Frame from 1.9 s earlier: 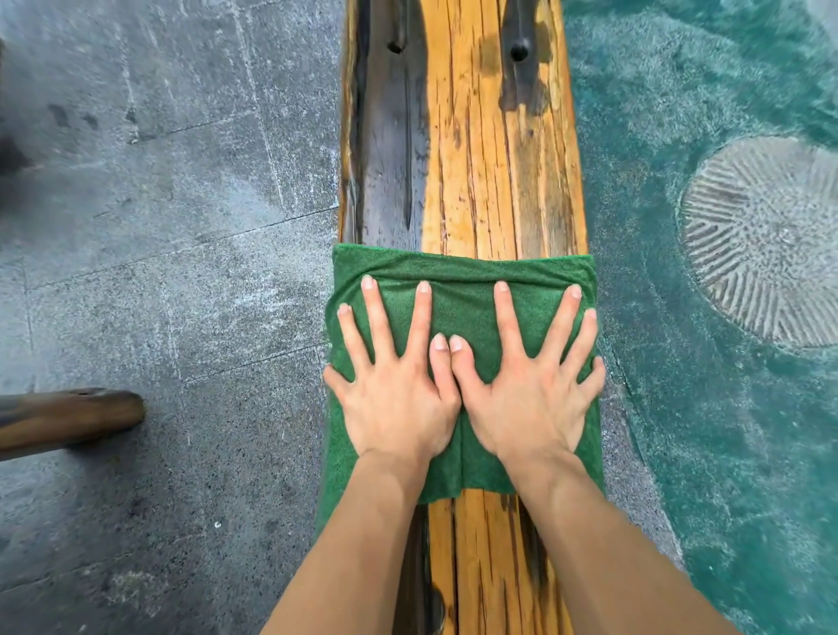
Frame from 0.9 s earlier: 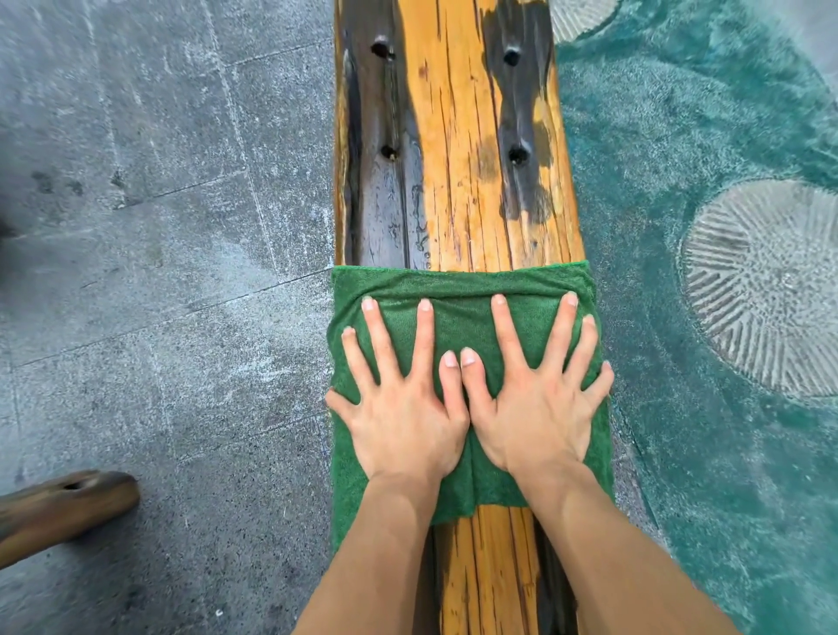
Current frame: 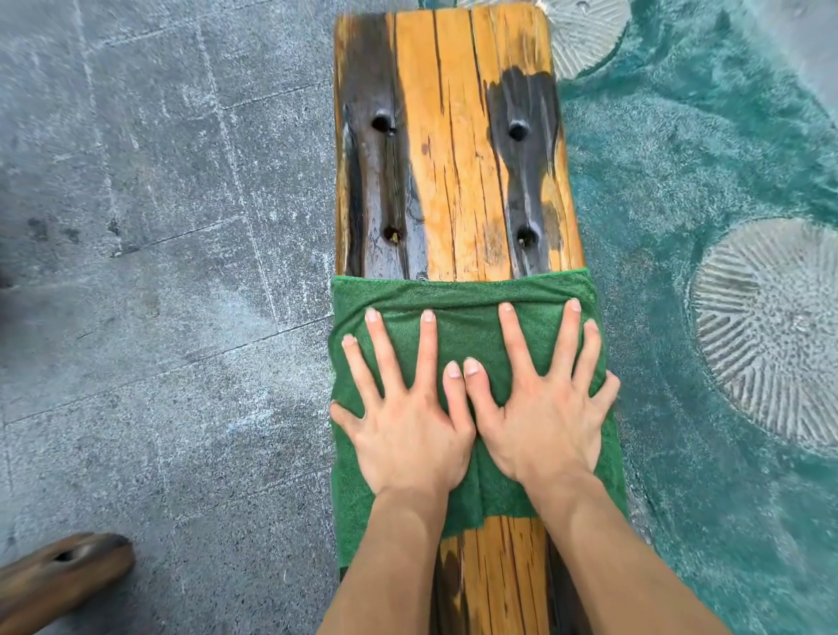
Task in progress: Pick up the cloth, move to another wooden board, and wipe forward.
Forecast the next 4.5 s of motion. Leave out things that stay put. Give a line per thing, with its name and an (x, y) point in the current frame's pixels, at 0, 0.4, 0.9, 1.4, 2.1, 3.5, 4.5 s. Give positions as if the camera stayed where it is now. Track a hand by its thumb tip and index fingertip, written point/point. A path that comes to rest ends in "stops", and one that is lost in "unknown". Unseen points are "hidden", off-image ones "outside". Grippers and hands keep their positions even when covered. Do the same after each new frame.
green cloth: (473, 399) (471, 356) (465, 301) (463, 249) (458, 194) (446, 89) (442, 76)
left hand: (453, 374)/(424, 318) (451, 328)/(425, 275) (449, 273)/(424, 222) (445, 224)/(422, 176) (439, 172)/(418, 126) (436, 53)/(417, 14) (420, 20)/(401, 23)
right hand: (476, 362)/(511, 305) (474, 318)/(511, 265) (471, 263)/(506, 214) (468, 213)/(503, 168) (461, 159)/(497, 121) (457, 54)/(505, 13) (448, 9)/(476, 15)

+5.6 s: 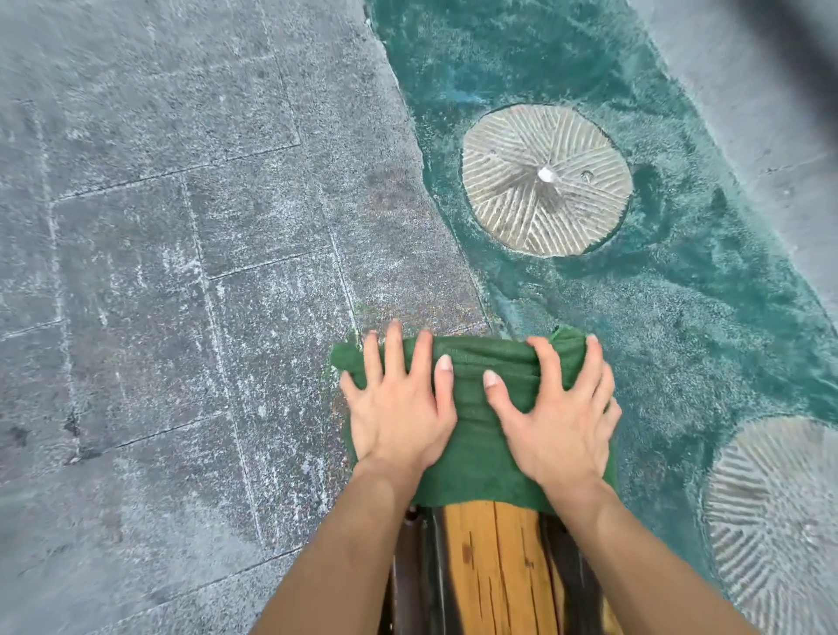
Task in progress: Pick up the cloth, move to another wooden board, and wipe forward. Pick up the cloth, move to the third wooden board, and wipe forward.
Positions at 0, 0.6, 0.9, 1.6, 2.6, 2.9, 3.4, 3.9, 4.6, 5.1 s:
green cloth: (477, 419) (375, 222) outside hidden hidden hidden hidden outside outside outside
left hand: (440, 364)/(422, 337) (287, 192)/(278, 195) outside unknown
right hand: (491, 378)/(533, 346) (431, 178)/(426, 171) outside unknown

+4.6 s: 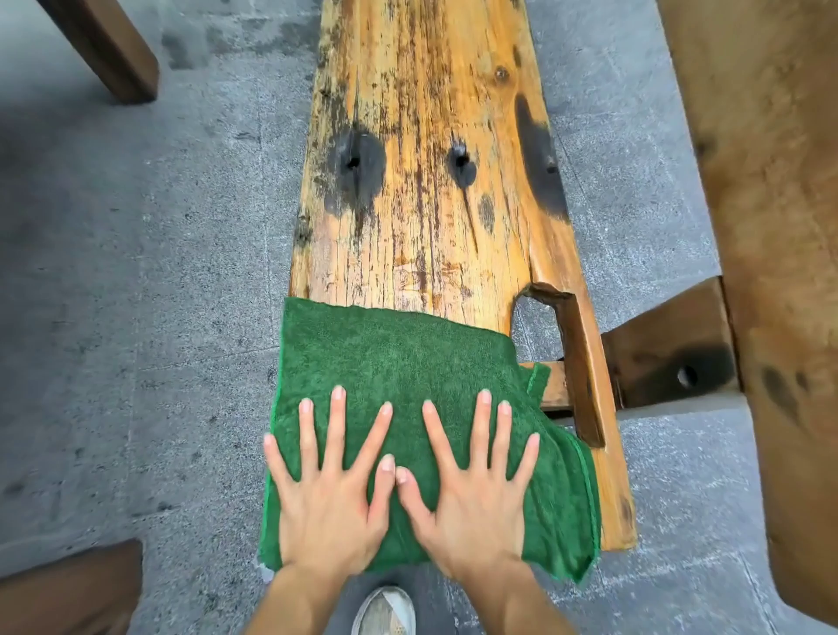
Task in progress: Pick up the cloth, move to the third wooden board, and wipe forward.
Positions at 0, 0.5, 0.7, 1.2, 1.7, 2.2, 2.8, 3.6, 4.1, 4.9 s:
green cloth: (426, 436) (421, 438) (419, 426) (417, 318) (424, 255) (430, 214) (432, 204) (430, 123) (431, 103) (430, 58)
left hand: (383, 469)/(380, 411) (385, 463)/(381, 405) (392, 427)/(385, 374) (400, 312)/(393, 267) (403, 244)/(392, 205) (399, 202)/(388, 167) (411, 200)/(388, 164) (409, 111)/(389, 81) (410, 94)/(389, 64) (409, 55)/(388, 29)
right hand: (404, 472)/(432, 406) (404, 470)/(433, 398) (407, 432)/(434, 368) (413, 304)/(440, 253) (415, 236)/(441, 193) (425, 207)/(449, 160) (424, 191)/(452, 151) (425, 104)/(449, 73) (423, 84)/(446, 54) (421, 40)/(441, 11)

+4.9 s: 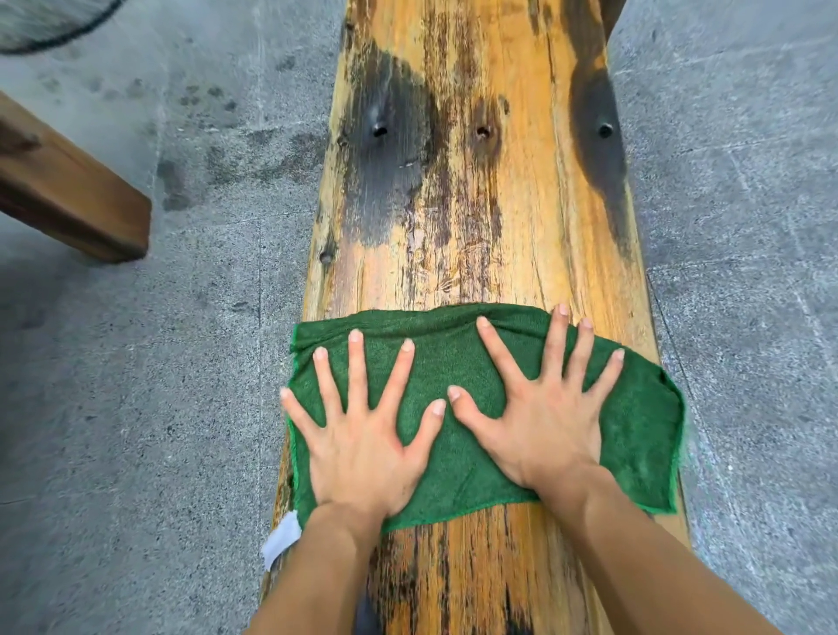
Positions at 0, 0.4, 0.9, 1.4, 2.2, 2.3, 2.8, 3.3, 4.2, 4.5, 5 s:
green cloth: (471, 411) (476, 341) (470, 281) (465, 214) (463, 143) (465, 133) (467, 66) (469, 29) outside outside outside
left hand: (435, 405)/(403, 343) (438, 331)/(405, 277) (436, 272)/(407, 223) (437, 202)/(412, 157) (441, 131)/(417, 92) (441, 122)/(418, 84) (445, 58)/(423, 27) (451, 22)/outside outside outside outside
right hand: (455, 384)/(492, 312) (457, 316)/(491, 255) (456, 257)/(489, 203) (457, 193)/(489, 146) (459, 131)/(490, 88) (460, 121)/(490, 77) (464, 52)/(492, 11) (467, 19)/outside outside outside outside

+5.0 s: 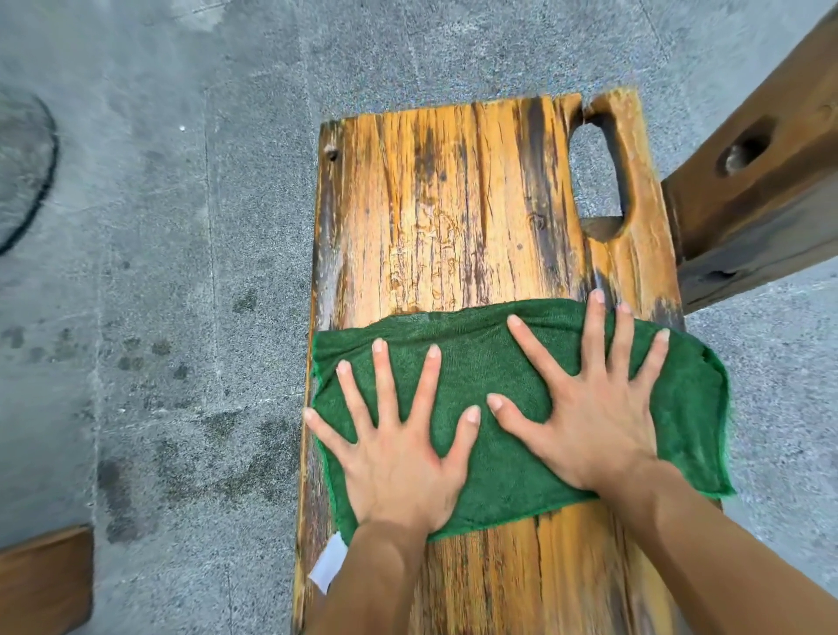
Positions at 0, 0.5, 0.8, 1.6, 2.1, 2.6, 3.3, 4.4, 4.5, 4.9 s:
green cloth: (508, 414) (502, 352) (498, 316) (481, 253) (482, 214) (483, 185) (489, 158) (472, 261) (462, 223) (419, 133)
left hand: (468, 411)/(429, 351) (464, 347)/(424, 292) (462, 313)/(426, 260) (458, 245)/(424, 196) (461, 208)/(428, 159) (462, 183)/(433, 141) (461, 110)/(433, 97) (439, 199)/(424, 139) (430, 160)/(417, 111) (370, 40)/(348, 45)
right hand: (492, 392)/(521, 313) (486, 333)/(515, 259) (483, 298)/(513, 224) (483, 236)/(512, 174) (486, 195)/(516, 132) (483, 165)/(512, 101) (488, 106)/(521, 84) (486, 234)/(540, 172) (481, 191)/(533, 128) (464, 41)/(503, 55)

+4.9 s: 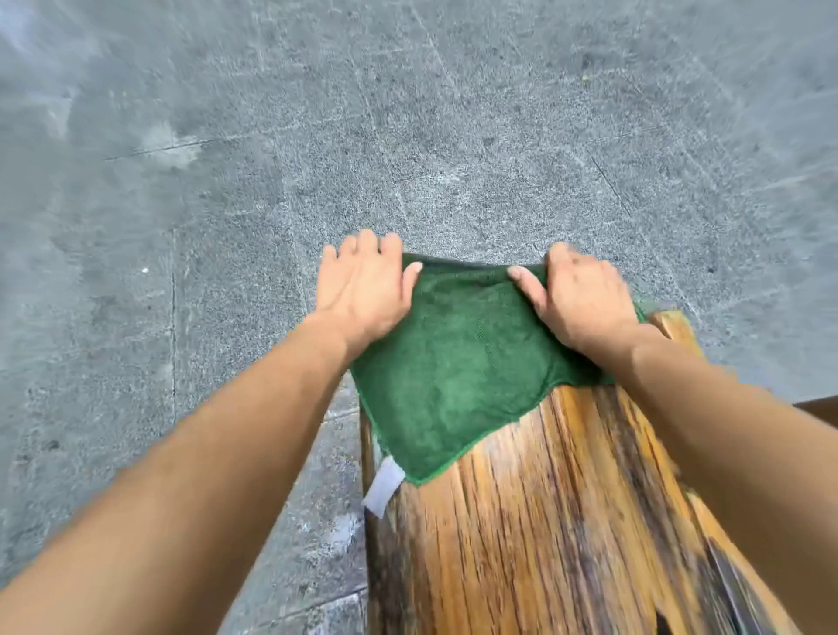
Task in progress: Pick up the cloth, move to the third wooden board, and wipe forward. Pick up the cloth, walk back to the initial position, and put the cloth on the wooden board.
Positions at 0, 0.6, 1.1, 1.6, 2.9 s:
green cloth: (469, 351) outside hidden hidden hidden
right hand: (516, 267)/(553, 278) outside unknown

